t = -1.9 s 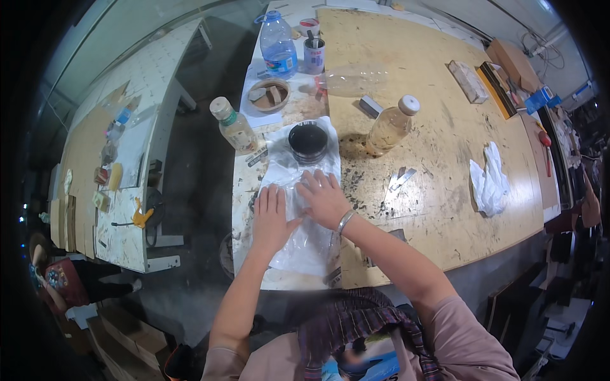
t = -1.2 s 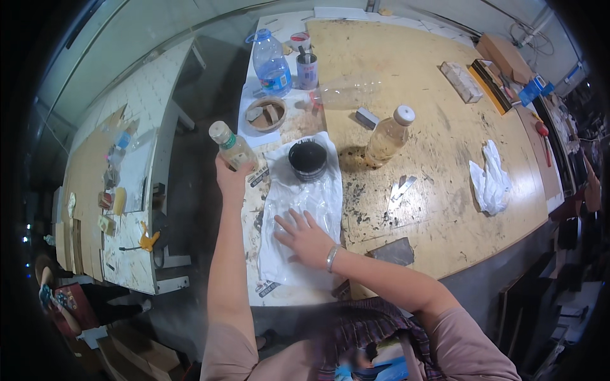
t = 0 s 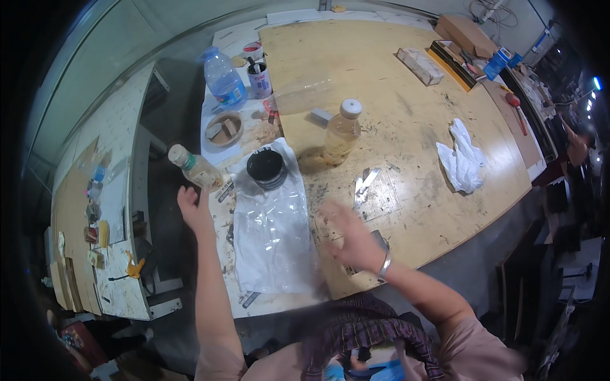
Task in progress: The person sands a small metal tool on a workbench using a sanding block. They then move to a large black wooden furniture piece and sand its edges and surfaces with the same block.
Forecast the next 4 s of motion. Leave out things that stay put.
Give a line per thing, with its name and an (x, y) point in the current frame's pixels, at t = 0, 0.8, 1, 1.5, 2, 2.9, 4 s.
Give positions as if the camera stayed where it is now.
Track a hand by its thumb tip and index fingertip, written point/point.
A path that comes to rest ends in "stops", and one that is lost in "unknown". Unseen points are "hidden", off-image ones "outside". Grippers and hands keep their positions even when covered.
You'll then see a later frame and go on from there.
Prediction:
clear plastic film: (274, 233) (275, 226) (274, 227) (276, 228) (282, 237) (268, 234) (265, 222)
left hand: (208, 191)/(187, 185) (298, 242)/(280, 214) (295, 244)/(278, 219) (288, 254)/(272, 230) (284, 256)/(271, 230) (250, 163)/(249, 158) (268, 149)/(270, 148)
right hand: (326, 244)/(321, 208) (332, 145)/(356, 116) (332, 144)/(352, 116) (340, 137)/(358, 111) (297, 231)/(284, 216) (283, 236)/(271, 221) (273, 232)/(263, 212)

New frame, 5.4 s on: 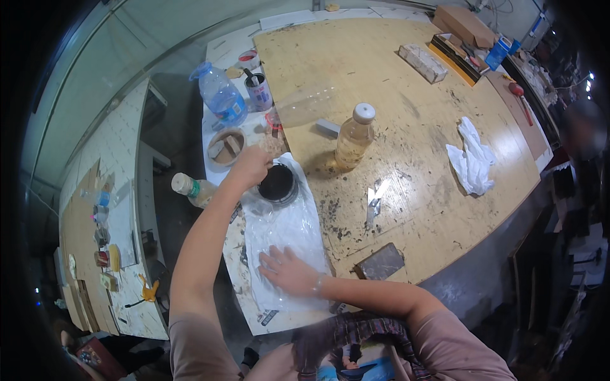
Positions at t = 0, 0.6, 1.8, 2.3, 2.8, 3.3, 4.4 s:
narrow metal blade: (379, 192) (379, 192) (379, 192) (379, 192) (375, 197) (374, 195) (439, 226)
clear plastic film: (284, 233) (287, 246) stops
left hand: (267, 167)/(267, 165) (262, 243)/(267, 231) (354, 220)/(353, 216) (366, 201)/(359, 196) (361, 208)/(352, 207) (359, 209)/(353, 209) (418, 238)/(417, 239)
right hand: (279, 280)/(263, 266) (278, 300)/(264, 284) (390, 298)/(386, 292) (408, 288)/(406, 282) (407, 278)/(405, 273) (408, 271)/(405, 267) (426, 231)/(422, 232)

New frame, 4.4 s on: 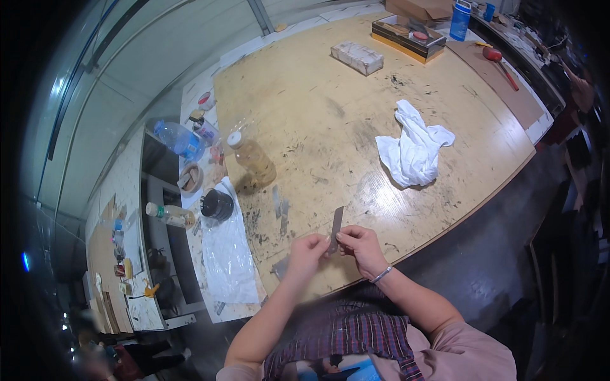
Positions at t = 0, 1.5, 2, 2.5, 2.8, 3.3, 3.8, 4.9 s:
gray sanding block: (282, 268) (282, 268) (282, 268) (296, 267) (305, 266) (328, 263) (324, 239) (329, 266)
narrow metal blade: (336, 229) (329, 246) (334, 242) (338, 253) (336, 250) (339, 252) (343, 260) (338, 256)
left hand: (331, 241)/(333, 243) (303, 249)/(315, 251) (316, 249)/(321, 253) (302, 286)/(290, 264) (310, 283)/(300, 261) (335, 273)/(334, 252) (330, 259)/(327, 238) (332, 272)/(329, 253)
right hand: (339, 234)/(337, 235) (332, 245)/(330, 247) (327, 245)/(325, 248) (337, 259)/(345, 264) (339, 262)/(348, 259) (350, 281)/(348, 266) (345, 282)/(344, 268) (345, 281)/(344, 268)

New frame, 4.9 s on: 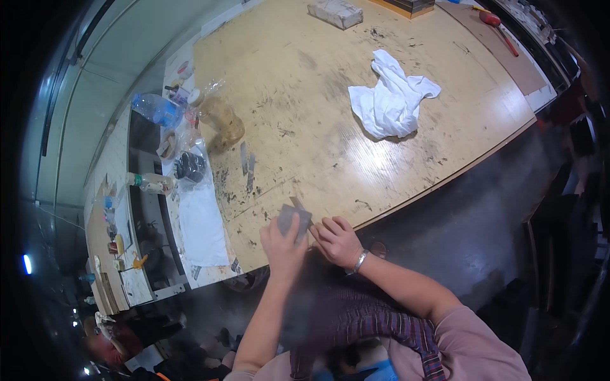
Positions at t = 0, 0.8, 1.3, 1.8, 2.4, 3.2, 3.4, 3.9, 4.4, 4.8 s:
gray sanding block: (293, 223) (277, 207) (275, 211) (288, 226) (279, 209) (284, 218) (290, 225) (274, 206) (255, 213) (253, 219)
narrow metal blade: (301, 211) (304, 217) (302, 219) (302, 217) (307, 219) (310, 227) (306, 218) (304, 219) (307, 222) (322, 242)
left hand: (301, 231)/(296, 210) (290, 222)/(281, 201) (289, 224)/(283, 205) (293, 232)/(288, 213) (292, 223)/(284, 203) (294, 228)/(288, 209) (296, 232)/(291, 215) (287, 227)/(284, 207) (281, 230)/(270, 209) (311, 234)/(307, 226)
right hand: (315, 241)/(313, 226) (314, 240)/(313, 226) (313, 239)/(311, 225) (317, 240)/(312, 225) (317, 239)/(314, 225) (318, 242)/(313, 229) (318, 242)/(314, 229) (317, 242)/(313, 229) (324, 243)/(318, 234) (329, 242)/(328, 235)

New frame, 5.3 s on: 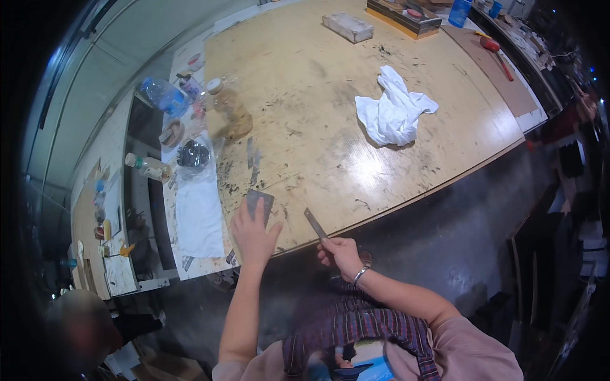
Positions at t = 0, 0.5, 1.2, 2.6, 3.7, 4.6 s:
gray sanding block: (257, 208) (305, 227) (299, 222) (287, 209) (371, 229) (299, 208)
narrow metal blade: (316, 227) (319, 229) (316, 230) (311, 223) (445, 220) (413, 193)
left hand: (273, 221)/(262, 201) (309, 241)/(313, 222) (306, 238)/(307, 218) (298, 232)/(297, 214) (363, 235)/(364, 217) (302, 220)/(299, 204)
right hand: (323, 238)/(320, 248) (322, 235)/(318, 247) (318, 233)/(315, 246) (317, 233)/(315, 247) (446, 237)/(438, 245) (415, 212)/(407, 220)

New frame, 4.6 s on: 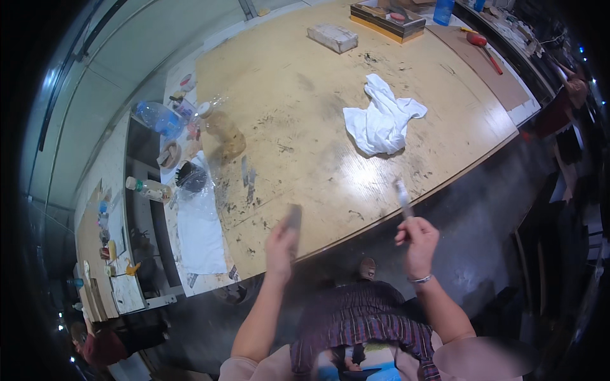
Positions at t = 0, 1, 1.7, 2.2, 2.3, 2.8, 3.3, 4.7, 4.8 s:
gray sanding block: (294, 223) (270, 222) (288, 210) (298, 237) (284, 216) (273, 215) (273, 215) (300, 230) (302, 217)
narrow metal blade: (404, 200) (311, 236) (312, 231) (314, 234) (312, 231) (314, 257) (310, 248) (314, 231) (317, 234)
left hand: (298, 234)/(294, 219) (284, 244)/(283, 225) (296, 234)/(297, 216) (304, 253)/(304, 234) (295, 240)/(295, 221) (303, 242)/(303, 229) (306, 241)/(308, 241) (307, 245)/(308, 225) (306, 239)/(308, 219)
right hand: (407, 218)/(399, 227) (322, 244)/(320, 256) (322, 242)/(317, 256) (322, 242)/(318, 254) (322, 242)/(318, 254) (323, 257)/(328, 266) (321, 258)/(319, 268) (318, 245)/(318, 257) (318, 243)/(318, 255)

